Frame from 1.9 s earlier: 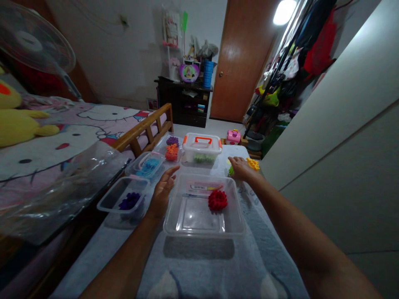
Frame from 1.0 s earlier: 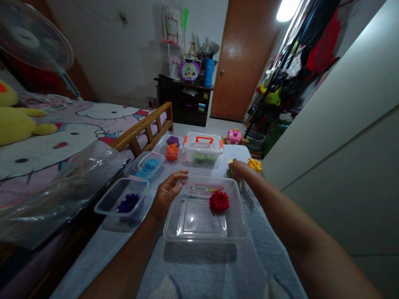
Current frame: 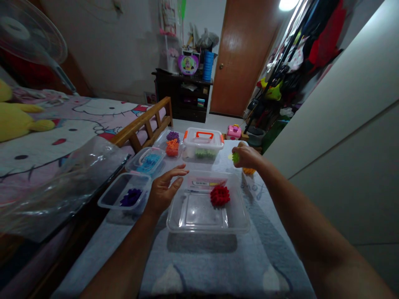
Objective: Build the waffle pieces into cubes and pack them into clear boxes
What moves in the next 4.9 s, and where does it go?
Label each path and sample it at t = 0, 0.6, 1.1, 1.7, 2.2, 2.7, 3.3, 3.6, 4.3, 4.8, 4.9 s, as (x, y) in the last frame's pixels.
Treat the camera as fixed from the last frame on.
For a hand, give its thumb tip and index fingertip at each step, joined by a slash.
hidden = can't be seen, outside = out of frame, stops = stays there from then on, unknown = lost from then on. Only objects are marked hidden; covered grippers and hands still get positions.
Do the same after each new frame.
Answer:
lime green waffle cube: (236, 158) (200, 202) (193, 210) (198, 206) (199, 204) (199, 199) (199, 195) stops
right hand: (235, 165)/(232, 155) (203, 214)/(194, 200) (195, 214)/(191, 205) (201, 195)/(193, 191) (197, 223)/(206, 231) unknown

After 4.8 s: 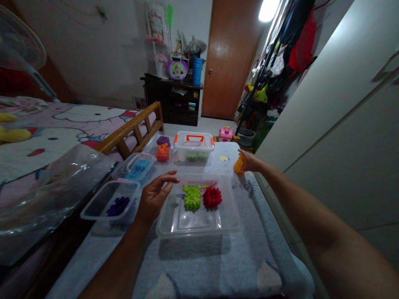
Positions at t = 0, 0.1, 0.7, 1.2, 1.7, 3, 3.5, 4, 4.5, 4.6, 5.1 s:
yellow waffle cube: (240, 164) (240, 163) (216, 177) (195, 206) (181, 218) (189, 222) (189, 225) (191, 221) stops
right hand: (242, 169)/(237, 150) (242, 168)/(238, 149) (216, 196)/(205, 167) (201, 224)/(187, 199) (184, 217)/(175, 214) (192, 214)/(182, 222) (191, 222)/(179, 229) (211, 176)/(201, 168) (241, 176)/(238, 156) (240, 175)/(237, 157) (239, 174)/(236, 165)

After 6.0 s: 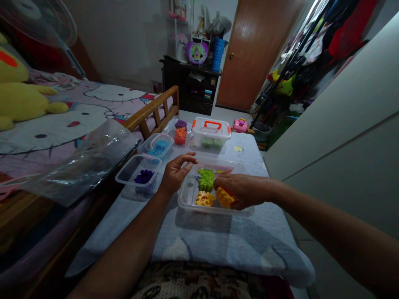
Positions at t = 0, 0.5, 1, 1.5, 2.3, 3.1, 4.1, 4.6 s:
left hand: (193, 165)/(196, 163) (193, 164)/(196, 163) (193, 164)/(196, 163) (193, 164)/(196, 163) (194, 165)/(196, 163) (194, 165)/(196, 163) (192, 164)/(190, 153) (192, 162)/(194, 154)
right hand: (233, 205)/(218, 194) (229, 205)/(216, 196) (224, 204)/(212, 195) (229, 208)/(213, 195) (231, 199)/(225, 200) (229, 199)/(217, 197) (238, 180)/(235, 179) (238, 180)/(234, 180)

